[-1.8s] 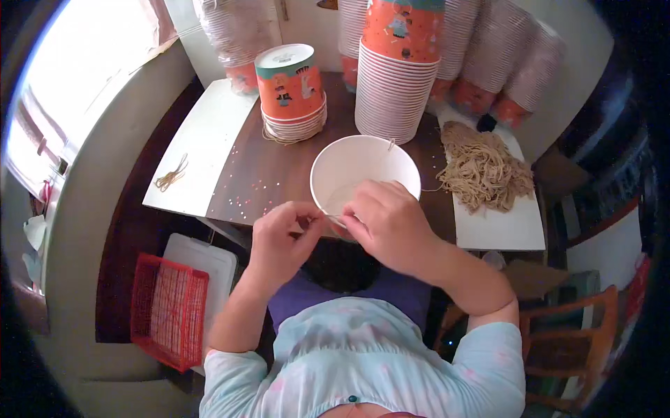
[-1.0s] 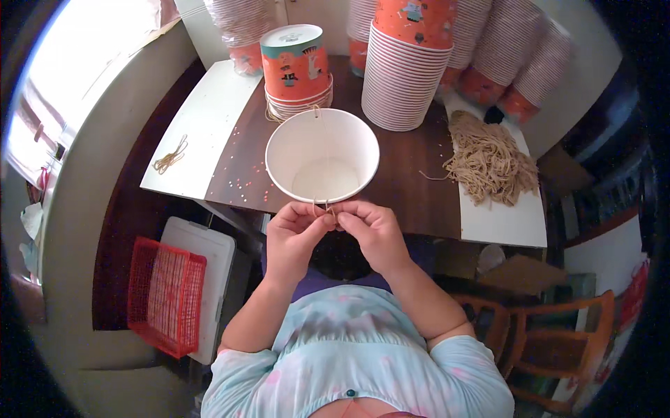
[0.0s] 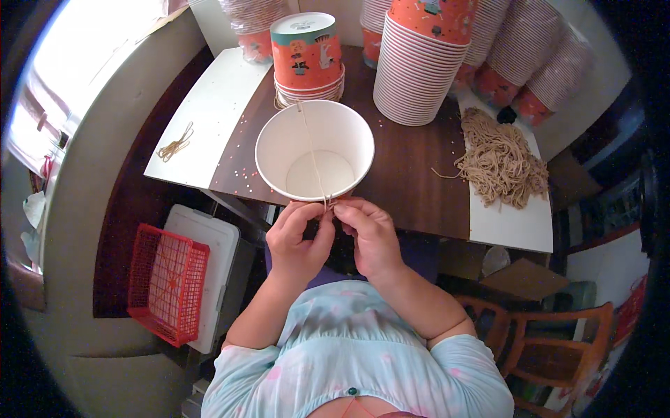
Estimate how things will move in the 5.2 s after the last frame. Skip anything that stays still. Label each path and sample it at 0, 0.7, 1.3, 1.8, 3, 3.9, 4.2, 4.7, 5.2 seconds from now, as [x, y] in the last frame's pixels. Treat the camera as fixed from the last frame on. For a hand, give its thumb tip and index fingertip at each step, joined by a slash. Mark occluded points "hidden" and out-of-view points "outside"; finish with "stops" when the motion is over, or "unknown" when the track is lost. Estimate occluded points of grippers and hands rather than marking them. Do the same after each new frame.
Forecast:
orange paper bucket: [315, 153] [312, 150] [311, 151] [309, 149] [311, 148] [270, 40] [288, 12] [311, 45] [311, 48]
orange paper bucket: [433, 18] [433, 18] [433, 18] [433, 18] [433, 18] [433, 18] [433, 18] [431, 3] outside
piece of twine: [319, 181] [316, 179] [311, 177] [311, 177] [272, 171] [261, 124] hidden hidden hidden
left hand: [328, 213]/[322, 208] [322, 215]/[323, 212] [317, 206]/[317, 203] [316, 206]/[319, 203] [276, 210]/[273, 212] [259, 81]/[211, 48] [290, 45]/[239, 19] [339, 71]/[301, 37] [441, 40]/outside
right hand: [342, 207]/[332, 205] [337, 200]/[328, 204] [332, 204]/[333, 202] [343, 196]/[346, 189] [342, 197]/[347, 194] [348, 76]/[342, 14] [306, 22]/[313, 0] outside outside

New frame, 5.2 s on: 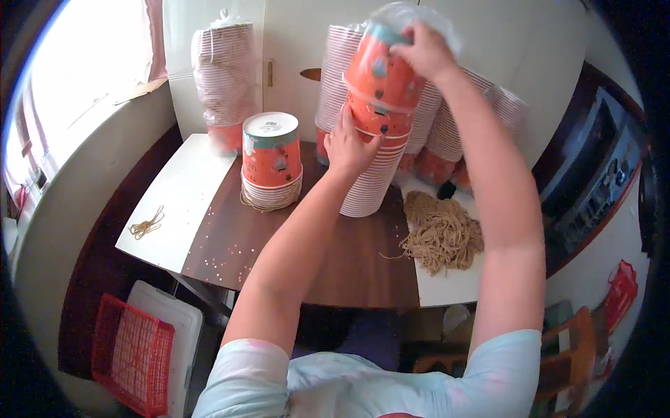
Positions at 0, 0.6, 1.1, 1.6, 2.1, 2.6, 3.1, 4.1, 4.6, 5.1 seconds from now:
orange paper bucket: [385, 69] [358, 211] [317, 247] [316, 246] [316, 246] [316, 246] [316, 246] [309, 262] [311, 261] [336, 253]
piece of twine: hidden hidden [378, 254] [394, 276] [387, 282] [388, 287] [391, 261] [364, 259] [365, 261] [336, 217]
left hand: [380, 137]/[341, 103] [353, 260]/[355, 250] [313, 282]/[318, 275] [328, 307]/[330, 316] [327, 321]/[330, 326] [327, 338]/[323, 334] [273, 234]/[267, 212] [285, 223]/[285, 223] [290, 232]/[282, 220] [285, 229]/[288, 240]
right hand: [392, 48]/[407, 34] [407, 250]/[394, 240] [382, 254]/[386, 251] [352, 315]/[356, 310] [339, 325]/[339, 317] [338, 333]/[338, 329] [424, 206]/[419, 204] [327, 226]/[329, 222] [326, 225]/[328, 222] [329, 222]/[333, 217]

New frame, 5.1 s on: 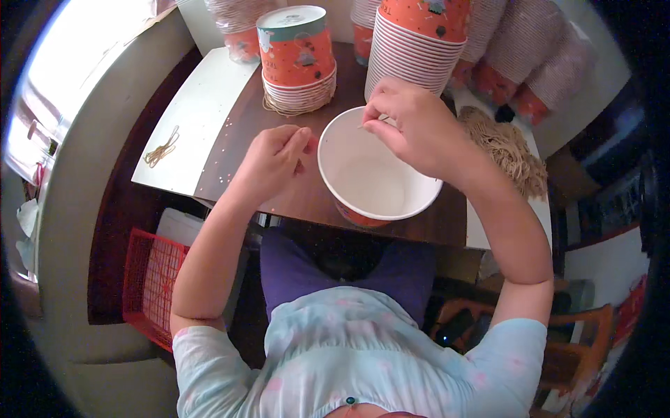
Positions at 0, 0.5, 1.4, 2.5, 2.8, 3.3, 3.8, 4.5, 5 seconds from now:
orange paper bucket: [377, 167] [378, 170] [383, 158] [354, 138] [353, 139] [350, 136] [347, 133] stops
piece of twine: [379, 120] [331, 141] hidden [338, 193] [339, 194] [348, 188] [340, 186] [334, 185] [333, 187]
left hand: [313, 133]/[316, 147] [312, 146]/[320, 140] [320, 147]/[317, 146] [336, 211]/[336, 207] [328, 214]/[327, 198] [335, 203]/[347, 185] [338, 199]/[338, 198] [326, 202]/[329, 203] [321, 199]/[324, 200]
right hand: [370, 125]/[375, 120] [342, 142]/[348, 144] [332, 142]/[336, 140] [339, 209]/[345, 201] [344, 205]/[347, 200] [344, 210]/[351, 205] [354, 195]/[354, 192] [336, 192]/[328, 193] [338, 191]/[330, 194]

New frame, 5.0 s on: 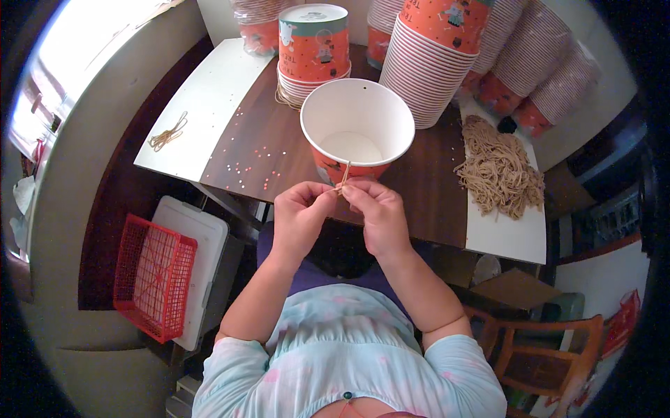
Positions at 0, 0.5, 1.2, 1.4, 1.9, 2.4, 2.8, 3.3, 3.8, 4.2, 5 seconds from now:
left hand: [331, 192]/[334, 193] [338, 193]/[336, 192] [337, 191]/[334, 191] [339, 193]/[337, 193] [340, 195]/[333, 195] [332, 193]/[333, 195] [330, 190]/[332, 193] [334, 192]/[326, 192] [338, 197]/[333, 185] [328, 191]/[325, 194] [325, 193]/[322, 183]

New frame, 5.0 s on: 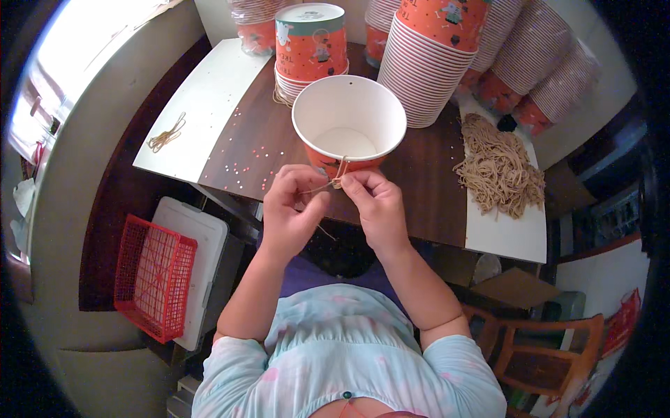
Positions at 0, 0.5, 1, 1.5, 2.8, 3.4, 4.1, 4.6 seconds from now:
orange paper bucket: [349, 125] [349, 125] [348, 125] [334, 125] [330, 124] [334, 124] [323, 124] [329, 124]
left hand: [322, 193]/[320, 184] [331, 192]/[332, 179] [328, 188]/[327, 181] [324, 187]/[324, 181] [320, 187]/[319, 181] stops
right hand: [347, 175]/[341, 181] [345, 176]/[338, 181] [350, 170]/[338, 177] [348, 173]/[341, 175] [334, 178]/[330, 177] stops

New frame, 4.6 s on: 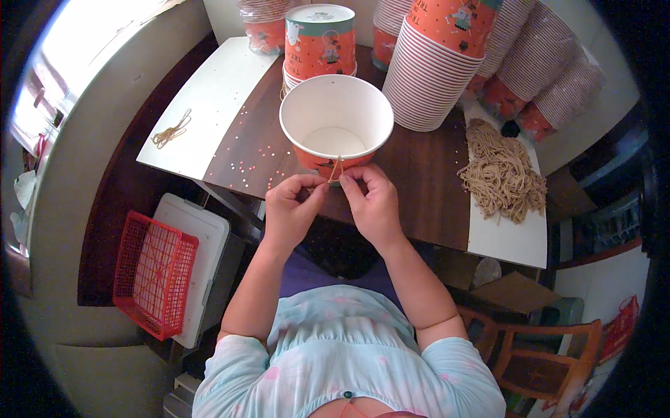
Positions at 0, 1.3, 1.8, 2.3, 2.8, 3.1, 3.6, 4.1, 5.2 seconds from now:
orange paper bucket: [336, 125] [333, 125] [326, 131] [350, 134] [358, 134] [358, 134] [358, 134] [353, 121] [357, 127]
piece of twine: [333, 176] [332, 197] [347, 203] [348, 200] [368, 229] [398, 194] [394, 203] [424, 222] [397, 237]
left hand: [322, 187]/[321, 182] [321, 218]/[322, 215] [335, 258]/[339, 250] [295, 255]/[301, 261] [305, 250]/[307, 261] [348, 241]/[346, 256] [345, 207]/[344, 198] [398, 158]/[408, 148] [366, 280]/[372, 285]
right hand: [343, 177]/[346, 176] [336, 181]/[334, 185] [352, 157]/[350, 161] [409, 167]/[420, 139] [403, 219]/[408, 213] [335, 263]/[326, 198] [410, 164]/[408, 157] [414, 167]/[407, 171] [426, 178]/[413, 180]

